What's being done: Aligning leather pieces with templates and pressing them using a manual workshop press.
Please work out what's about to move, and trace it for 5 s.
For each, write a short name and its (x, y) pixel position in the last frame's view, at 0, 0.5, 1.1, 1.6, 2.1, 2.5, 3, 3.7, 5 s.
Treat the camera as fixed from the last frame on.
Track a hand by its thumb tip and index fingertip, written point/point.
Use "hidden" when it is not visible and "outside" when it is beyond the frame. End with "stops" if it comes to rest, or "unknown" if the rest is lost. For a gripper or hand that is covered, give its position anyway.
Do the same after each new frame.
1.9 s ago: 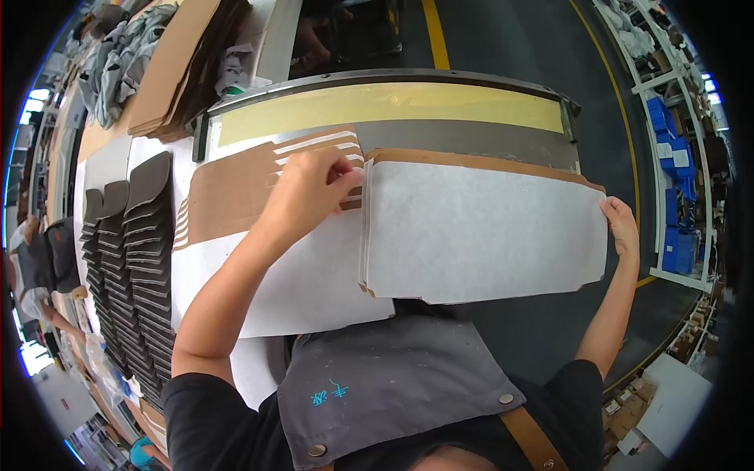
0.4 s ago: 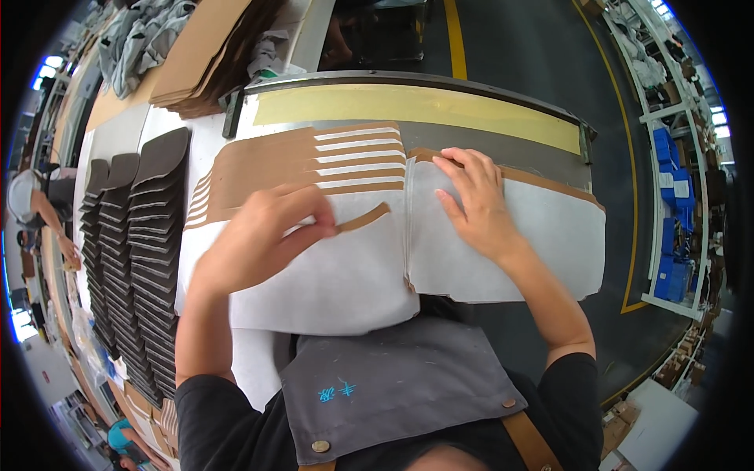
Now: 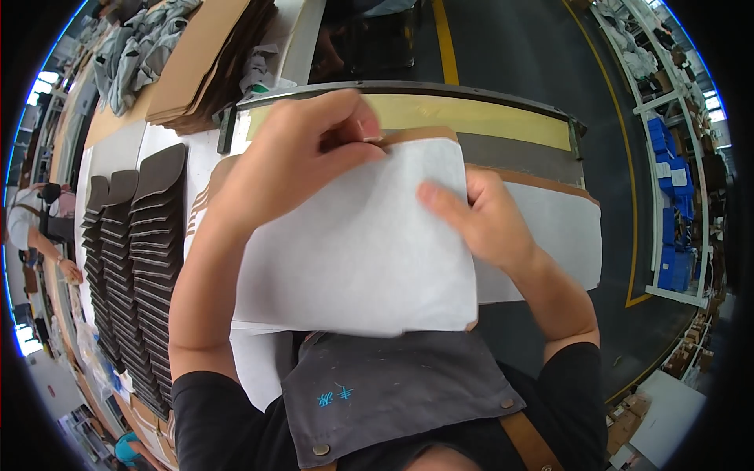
tan leather panel with white backing: (348, 241) (402, 168) (403, 165) (400, 163) (400, 166) (402, 167) (400, 167) (403, 170) (394, 167)
left hand: (364, 155)/(356, 138) (302, 125)/(300, 108) (384, 164)/(376, 120) (388, 157)/(381, 118) (383, 159)/(378, 119) (384, 161)/(377, 122) (386, 163)/(380, 122) (379, 169)/(370, 125) (377, 159)/(350, 114)
right hand: (416, 201)/(403, 197) (524, 137)/(519, 142) (456, 157)/(456, 127) (443, 158)/(443, 125) (439, 160)/(440, 126) (438, 164)/(440, 129) (440, 165)/(442, 129) (448, 163)/(453, 127) (463, 157)/(470, 123)

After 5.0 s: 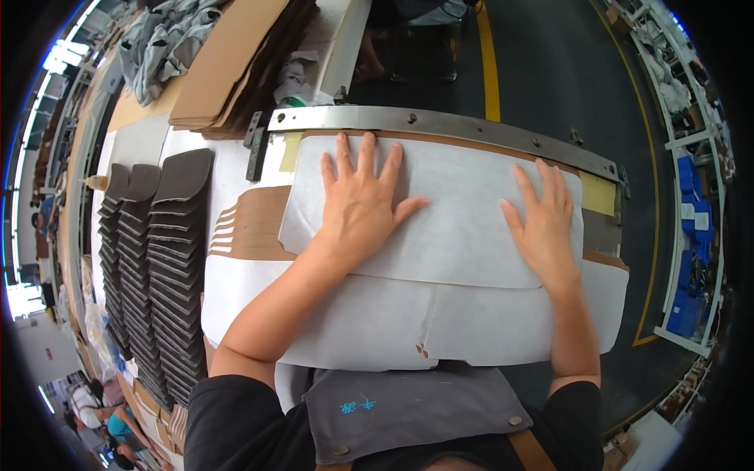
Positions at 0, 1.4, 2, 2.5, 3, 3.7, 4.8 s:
left hand: (418, 198)/(394, 146) (409, 202)/(391, 151) (409, 203)/(390, 152) (410, 205)/(391, 152) (416, 202)/(405, 157) (391, 184)/(376, 140) (369, 144)/(359, 143)
right hand: (506, 205)/(518, 170) (498, 208)/(517, 177) (500, 208)/(518, 177) (500, 211)/(517, 178) (501, 207)/(510, 167) (517, 202)/(533, 166) (541, 168)/(548, 179)

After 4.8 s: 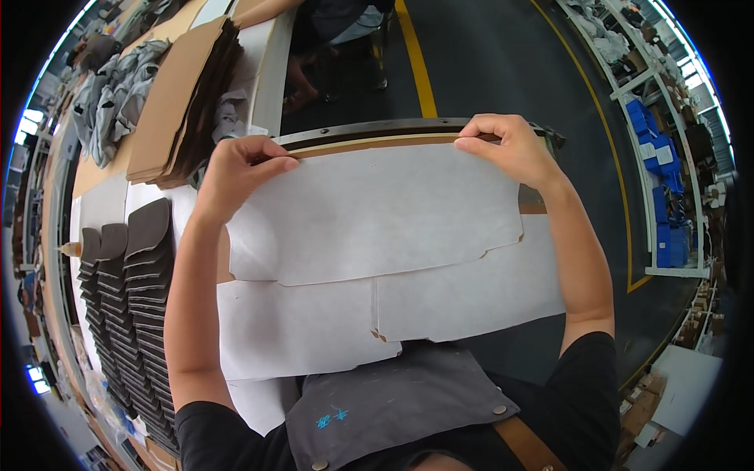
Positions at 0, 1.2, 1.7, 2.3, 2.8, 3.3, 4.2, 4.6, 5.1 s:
tan leather panel with white backing: (375, 210) (371, 207) (370, 207) (364, 222) (372, 253) (417, 304) (398, 274) (403, 275) (388, 287)
left hand: (293, 163)/(285, 164) (275, 144)/(271, 162) (273, 145)/(282, 158) (269, 183)/(270, 187) (265, 247)/(258, 233) (281, 321)/(277, 335) (257, 315)/(264, 312) (248, 309)/(255, 307) (218, 293)/(224, 286)
right hand: (457, 142)/(469, 150) (472, 137)/(478, 148) (477, 134)/(490, 148) (507, 162)/(508, 165) (536, 205)/(541, 202) (573, 315)/(576, 331) (526, 312)/(529, 312) (531, 312)/(534, 311) (502, 358)/(506, 360)

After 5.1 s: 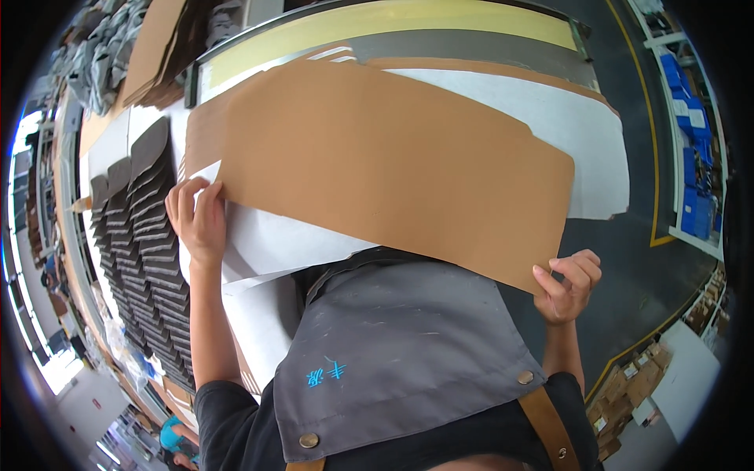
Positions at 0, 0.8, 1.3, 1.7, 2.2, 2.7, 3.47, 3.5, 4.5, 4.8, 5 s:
tan leather panel with white backing: (395, 162) (356, 199) (491, 68) (441, 175) (411, 175) (419, 165) (410, 160) (409, 160) (406, 170) (419, 168) (420, 166)
left hand: (212, 194)/(215, 182) (203, 152)/(203, 145) outside (313, 5)/outside (246, 217)/(246, 207) (269, 243)/(269, 250) (232, 207)/(237, 223) (228, 202)/(235, 218) (252, 167)/(246, 155) (299, 136)/(298, 127) (304, 131)/(299, 128)
right hand: (530, 267)/(535, 269) (510, 340)/(497, 349) (705, 318)/(703, 311) (303, 253)/(298, 244) (455, 192)/(457, 133) (520, 68)/(523, 37) (565, 33)/(560, 38) (570, 35)/(564, 39) (522, 50)/(517, 34) (478, 64)/(477, 61) (478, 61)/(483, 64)

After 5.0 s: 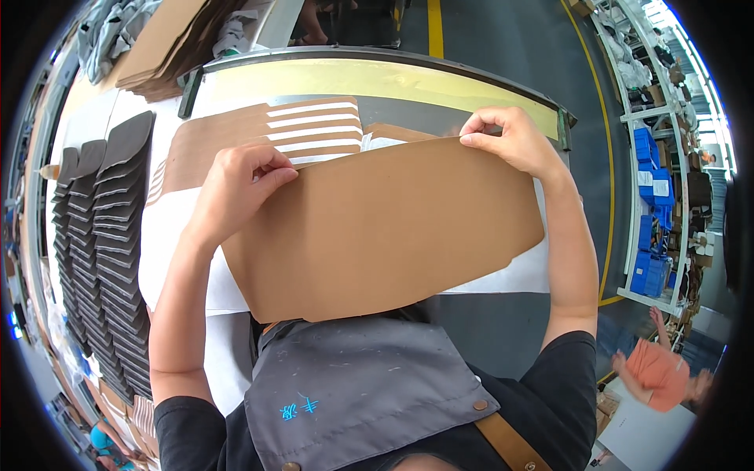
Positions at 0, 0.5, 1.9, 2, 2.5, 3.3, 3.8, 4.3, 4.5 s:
tan leather panel with white backing: (391, 230) (392, 229) (358, 214) (357, 212) (341, 215) (328, 217) (349, 215) (105, 386) outside
left hand: (288, 174)/(284, 169) (272, 174)/(266, 174) (149, 130)/(160, 134) (141, 130)/(152, 132) (198, 137)/(200, 143) (195, 138)/(199, 142) (180, 143)/(188, 147) (75, 314)/(39, 211) unknown
right hand: (465, 139)/(468, 141) (474, 130)/(473, 137) (583, 131)/(578, 132) (580, 132)/(578, 134) (490, 137)/(487, 138) (533, 155)/(530, 160) (525, 150)/(516, 151) (472, 100)/(452, 83) (525, 130)/(458, 117)

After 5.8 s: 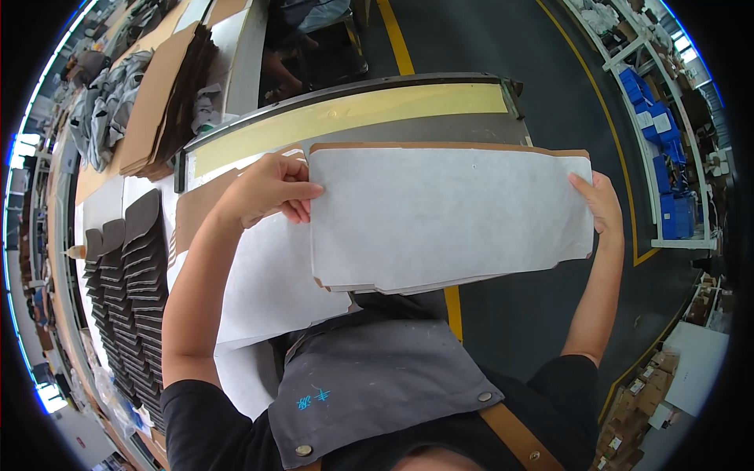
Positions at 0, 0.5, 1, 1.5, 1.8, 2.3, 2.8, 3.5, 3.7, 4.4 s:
tan leather panel with white backing: (454, 215) (437, 252) stops
tan leather panel with white backing: (271, 277) (271, 277) (271, 277) (241, 286) (228, 307) (316, 182) (350, 163) (344, 160) (343, 160) (349, 160)
stack of white-backed leather panels: (454, 224) (439, 257) stops
left hand: (319, 189)/(311, 198) (272, 229)/(266, 211) (282, 219)/(276, 208) (278, 221)/(272, 211) (202, 281)/(203, 256) (224, 167)/(225, 159) (261, 139)/(257, 126) (336, 167)/(324, 127) (335, 163)/(319, 124) (325, 168)/(312, 129)
right hand: (568, 175)/(564, 176) (545, 161)/(547, 142) (337, 209)/(328, 184) (322, 212)/(314, 194) (268, 285)/(260, 283) (456, 86)/(458, 90) (469, 92)/(470, 89) (392, 148)/(388, 116) stops

